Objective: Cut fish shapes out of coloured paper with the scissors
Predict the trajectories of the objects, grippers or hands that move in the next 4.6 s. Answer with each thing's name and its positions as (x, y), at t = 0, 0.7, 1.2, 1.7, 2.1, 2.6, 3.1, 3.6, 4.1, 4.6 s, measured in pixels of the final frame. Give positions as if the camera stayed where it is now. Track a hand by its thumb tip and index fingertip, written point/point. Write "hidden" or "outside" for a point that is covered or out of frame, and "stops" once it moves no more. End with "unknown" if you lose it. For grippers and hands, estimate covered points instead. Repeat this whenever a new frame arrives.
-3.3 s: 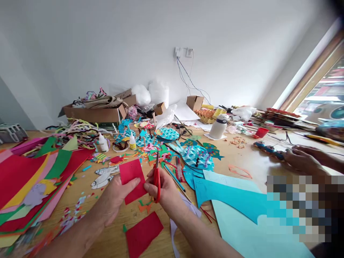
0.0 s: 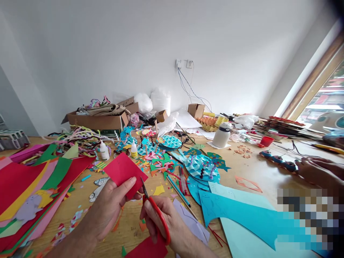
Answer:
red-handled scissors: (153, 208) (154, 209) (153, 209) (153, 209) (152, 210) (151, 214) stops
small red paper piece: (126, 174) (126, 174) (127, 174) (126, 175) (126, 176) (125, 177) (126, 179) stops
left hand: (140, 178)/(140, 184) (138, 177)/(139, 180) (140, 179)/(140, 183) (137, 180)/(138, 184) (136, 181)/(139, 184) (133, 182)/(137, 186) (134, 186)/(139, 189) (132, 187)/(136, 192) (131, 188)/(135, 192) (133, 186)/(133, 189)
right hand: (145, 199)/(140, 223) (145, 201)/(137, 226) (145, 200)/(137, 225) (143, 202)/(139, 226) (143, 203)/(139, 228) (138, 206)/(144, 228) (140, 207)/(141, 232) (137, 207)/(141, 232) stops

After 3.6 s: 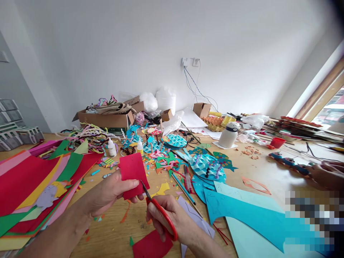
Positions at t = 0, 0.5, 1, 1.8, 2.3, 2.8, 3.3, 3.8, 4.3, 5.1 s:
red-handled scissors: (158, 208) (157, 208) (157, 208) (156, 210) (156, 210) (160, 208) (164, 212) (166, 209) (165, 209) (163, 213)
small red paper piece: (134, 175) (134, 175) (135, 176) (133, 178) (134, 179) (136, 176) (140, 179) (143, 182) stops
left hand: (141, 181)/(145, 186) (140, 182)/(143, 186) (142, 180)/(141, 183) (141, 177)/(147, 171) (142, 177)/(148, 173) (142, 171)/(140, 170) (148, 175)/(144, 178) (139, 173)/(141, 167) (147, 180)/(149, 177) (146, 176)/(143, 177)
right hand: (145, 200)/(149, 224) (144, 203)/(149, 223) (144, 203)/(151, 222) (146, 209)/(154, 223) (146, 208)/(153, 223) (149, 198)/(148, 220) (157, 195)/(145, 219) (158, 193)/(148, 217) (155, 194)/(147, 218) (152, 202)/(145, 220)

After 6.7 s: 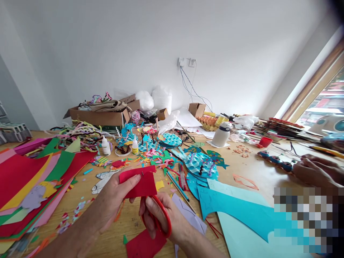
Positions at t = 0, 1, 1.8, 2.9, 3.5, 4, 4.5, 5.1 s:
small red paper piece: (138, 182) (138, 183) (138, 185) (138, 187) (136, 189) (134, 191) (131, 193) (128, 198)
left hand: (143, 175)/(143, 183) (144, 175)/(145, 176) (143, 176)/(143, 179) stops
right hand: (148, 196)/(138, 219) (148, 196)/(141, 218) (146, 198)/(140, 218) (145, 197)/(139, 218) (140, 201)/(137, 221) (138, 203)/(145, 222) (137, 203)/(145, 220) (137, 208)/(147, 222)

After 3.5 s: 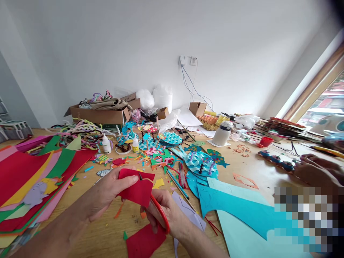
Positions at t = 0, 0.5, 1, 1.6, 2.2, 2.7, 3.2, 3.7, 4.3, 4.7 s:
red-handled scissors: (157, 206) (156, 207) (154, 208) (151, 207) (151, 209) (155, 192) (165, 182) (159, 198) (154, 203) (154, 202)
small red paper piece: (137, 186) (134, 188) (131, 190) (128, 195) (122, 193) (130, 203) (142, 183) (128, 176) (128, 176) (131, 181)
right hand: (140, 198)/(137, 218) (139, 200)/(145, 218) (138, 200)/(145, 217) (137, 205)/(147, 218) (141, 212)/(151, 224) (139, 205)/(147, 195) (150, 186)/(156, 184) (149, 188)/(147, 207) (143, 193)/(141, 215) (145, 191)/(142, 214)

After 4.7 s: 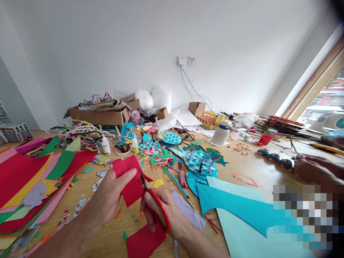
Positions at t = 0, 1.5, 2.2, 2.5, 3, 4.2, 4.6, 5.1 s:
left hand: (142, 170)/(138, 172) (140, 171)/(138, 176) (139, 171)/(138, 175) (139, 172)/(139, 178) (140, 173)/(141, 178) (139, 172)/(139, 175) (141, 172)/(140, 175) (141, 175)/(142, 177)
right hand: (144, 190)/(141, 213) (144, 192)/(143, 214) (142, 193)/(144, 213) (139, 193)/(144, 213) (141, 194)/(143, 214) (139, 195)/(141, 215) (139, 195)/(143, 213) (141, 192)/(143, 213)

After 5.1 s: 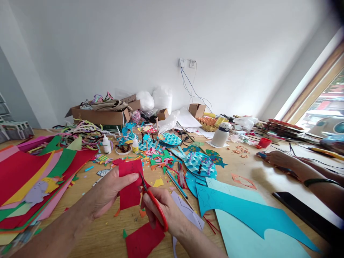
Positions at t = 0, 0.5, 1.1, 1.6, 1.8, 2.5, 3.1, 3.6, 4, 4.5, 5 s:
small red paper piece: (130, 183) (130, 184) (131, 186) (130, 186) (131, 185) (130, 189) (132, 189) (130, 191) (130, 190) (128, 193) (126, 191)

